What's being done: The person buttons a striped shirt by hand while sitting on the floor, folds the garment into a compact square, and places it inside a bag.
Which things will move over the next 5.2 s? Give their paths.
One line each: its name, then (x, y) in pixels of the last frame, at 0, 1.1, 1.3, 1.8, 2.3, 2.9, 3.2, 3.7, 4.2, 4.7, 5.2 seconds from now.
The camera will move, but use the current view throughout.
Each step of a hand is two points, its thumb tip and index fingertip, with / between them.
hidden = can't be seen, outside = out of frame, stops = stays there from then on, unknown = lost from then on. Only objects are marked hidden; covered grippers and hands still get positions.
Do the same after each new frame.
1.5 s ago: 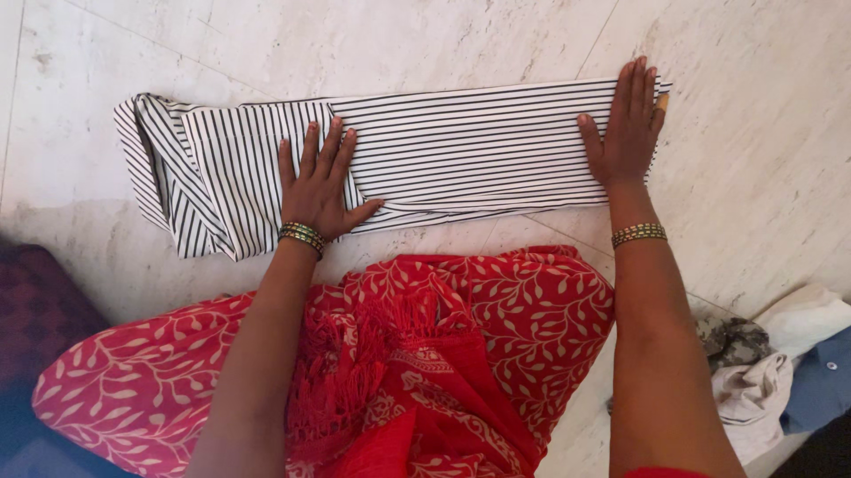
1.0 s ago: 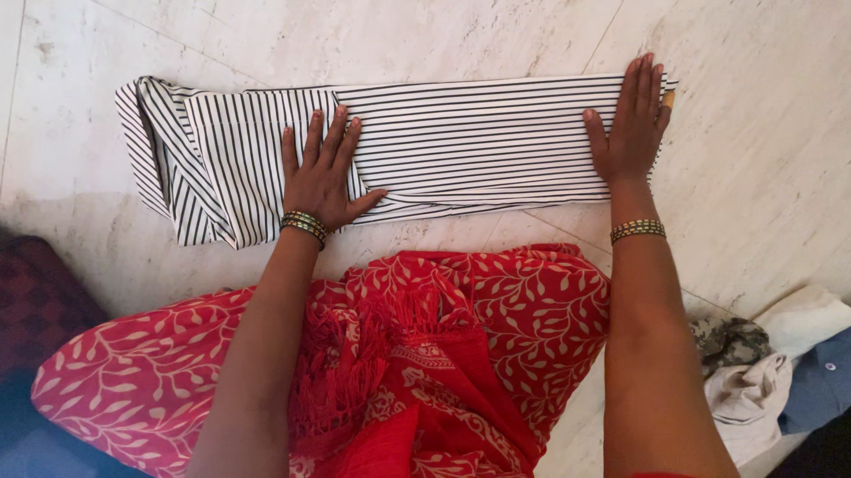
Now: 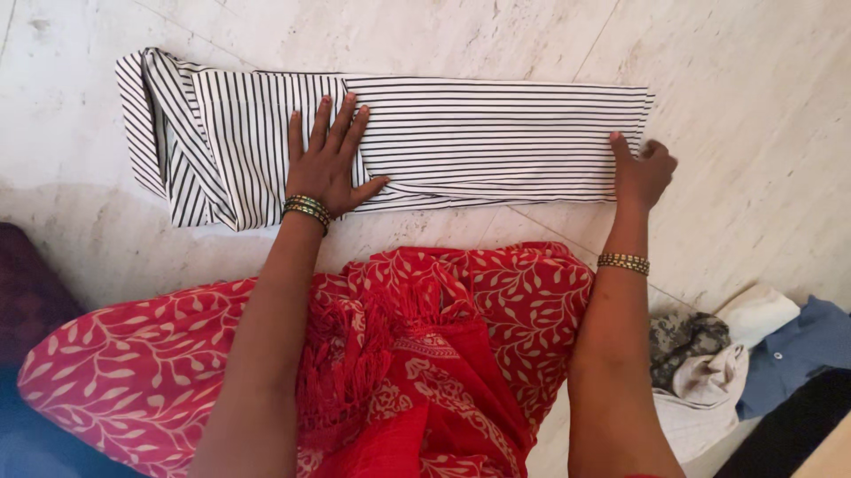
black and white striped shirt: (388, 143) (358, 151) (359, 150) (360, 147) (364, 143) (360, 143) (361, 142) (357, 146) (341, 142) (349, 139) (330, 128)
left hand: (387, 181)/(362, 105) (386, 184)/(361, 112) (385, 183)/(359, 111) (382, 181)/(360, 109) (383, 177)/(359, 105) (380, 176)/(355, 104) (380, 176)/(355, 105) (383, 176)/(357, 110) (478, 153)/(445, 130) (458, 161)/(429, 126) (394, 163)/(374, 130)
right hand: (612, 138)/(651, 145) (568, 139)/(590, 122) (558, 142)/(578, 127) (554, 140)/(564, 127) (493, 187)/(496, 178) (546, 139)/(581, 120) (545, 143)/(548, 147) (553, 139)/(550, 144) (541, 138)/(545, 145) (540, 138)/(544, 146) (519, 149)/(525, 153)

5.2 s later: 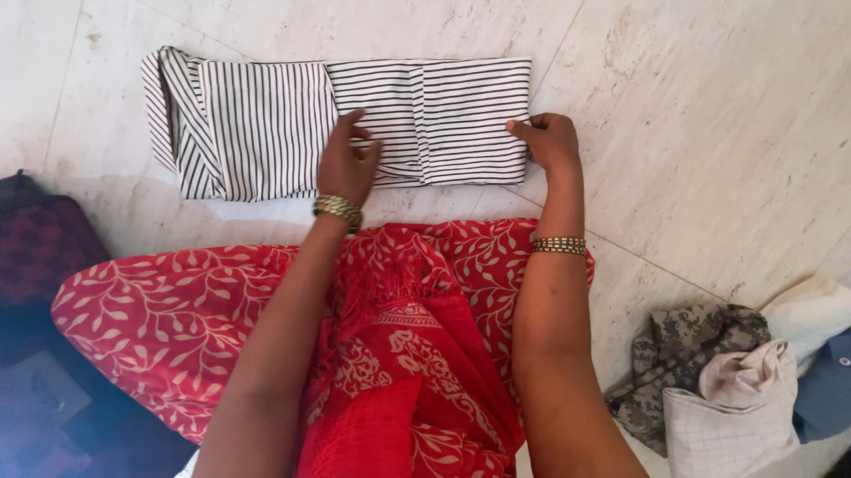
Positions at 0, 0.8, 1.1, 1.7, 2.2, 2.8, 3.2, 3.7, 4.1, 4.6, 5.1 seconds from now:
black and white striped shirt: (326, 122) (389, 117) (384, 112) (403, 110) (346, 91) (329, 97) (334, 94) (346, 93) (334, 172) (365, 132) (373, 130)
left hand: (380, 146)/(359, 116) (413, 171)/(409, 150) (423, 173)/(421, 152) (282, 141)/(241, 120) (325, 149)/(295, 133) (307, 139)/(301, 130) (296, 126)/(303, 134) (331, 145)/(333, 158) (202, 189)/(217, 184) (313, 163)/(284, 142) (352, 148)/(350, 133)
right hand: (510, 126)/(522, 132) (474, 122)/(493, 107) (537, 102)/(553, 88) (522, 120)/(538, 116) (335, 136)/(336, 120) (300, 157)/(271, 124) (300, 136)/(280, 96) (334, 181)/(310, 133) (356, 154)/(332, 118) (428, 124)/(455, 98) (413, 145)/(418, 131)

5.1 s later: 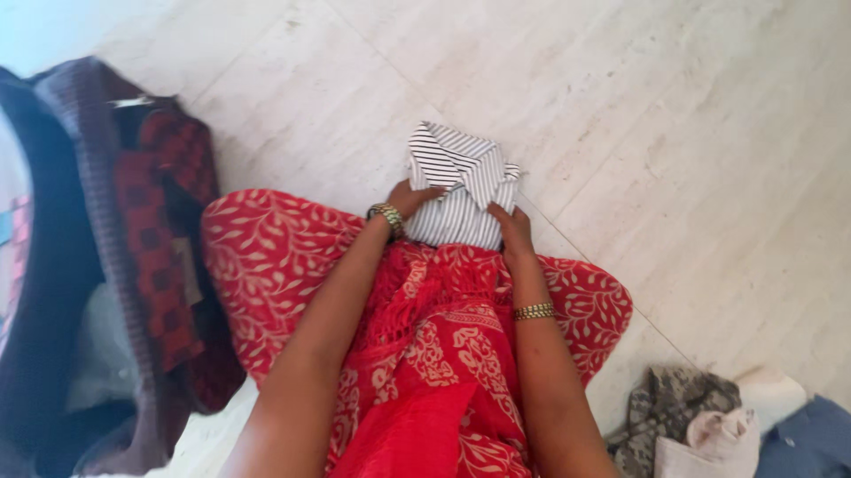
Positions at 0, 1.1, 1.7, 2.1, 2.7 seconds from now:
black and white striped shirt: (459, 186) (357, 206) (54, 350) (46, 472) (59, 384)
maroon checkered duffel bag: (106, 266) (48, 376) (114, 357) (83, 400) (58, 393)
left hand: (439, 192)/(430, 184) (72, 369)/outside outside outside outside
right hand: (492, 206)/(491, 200) (384, 259)/(390, 173) (67, 350)/(52, 303) outside/(45, 437) (37, 345)/outside

